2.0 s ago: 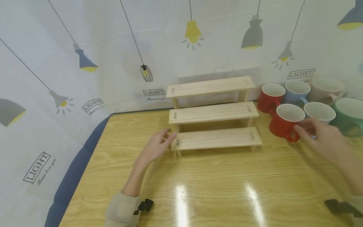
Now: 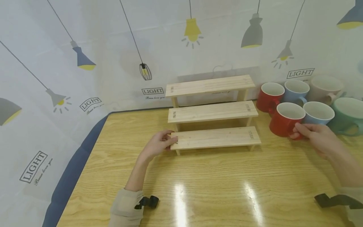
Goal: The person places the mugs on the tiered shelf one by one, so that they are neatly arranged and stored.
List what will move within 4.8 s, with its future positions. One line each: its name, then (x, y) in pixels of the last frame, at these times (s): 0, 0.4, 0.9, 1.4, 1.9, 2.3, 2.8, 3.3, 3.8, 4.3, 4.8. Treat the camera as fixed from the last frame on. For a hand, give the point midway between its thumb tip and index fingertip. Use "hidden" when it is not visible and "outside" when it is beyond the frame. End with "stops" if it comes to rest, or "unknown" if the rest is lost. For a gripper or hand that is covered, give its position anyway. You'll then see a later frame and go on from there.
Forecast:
red mug: (287, 120) (286, 118) (291, 104) (289, 88) (273, 76) (250, 72) (226, 71) (207, 73) (193, 72) (186, 74) (184, 74)
right hand: (288, 127) (291, 124) (304, 115) (309, 99) (292, 85) (264, 79) (240, 72) (221, 73) (207, 72) (199, 73) (198, 71)

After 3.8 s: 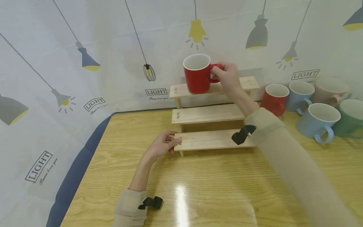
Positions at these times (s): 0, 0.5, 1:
red mug: (197, 73) (190, 75) (188, 75)
right hand: (211, 73) (203, 74) (202, 72)

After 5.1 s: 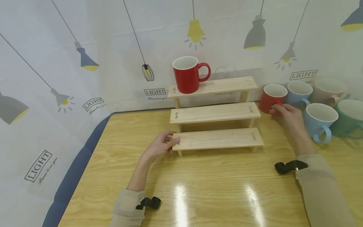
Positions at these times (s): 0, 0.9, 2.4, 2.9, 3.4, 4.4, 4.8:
red mug: (273, 98) (273, 99) (281, 82) (279, 75) (260, 73) (235, 72) (234, 70)
right hand: (269, 107) (270, 106) (289, 91) (288, 81) (270, 77) (253, 72) (247, 65)

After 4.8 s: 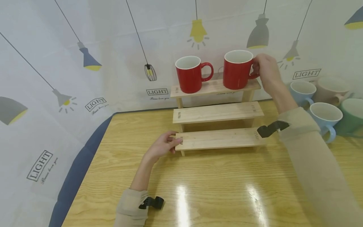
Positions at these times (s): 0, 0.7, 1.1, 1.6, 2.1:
right hand: (250, 65) (247, 62) (249, 59) (265, 61) (283, 73)

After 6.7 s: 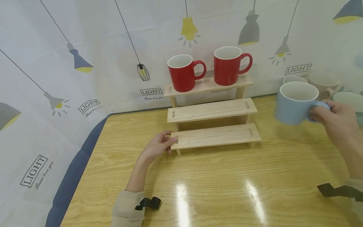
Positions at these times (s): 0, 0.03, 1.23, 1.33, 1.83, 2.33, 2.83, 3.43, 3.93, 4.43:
light blue mug: (296, 103) (294, 102) (229, 105) (226, 105) (211, 103) (196, 102) (188, 103) stops
right hand: (311, 115) (310, 115) (247, 110) (243, 110) (228, 106) (212, 104) (204, 103) stops

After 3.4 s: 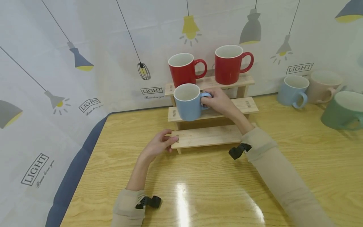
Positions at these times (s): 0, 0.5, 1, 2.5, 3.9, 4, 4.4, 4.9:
right hand: (203, 101) (204, 101) (204, 101) (231, 98) (293, 97) (296, 97) (299, 99) (291, 103)

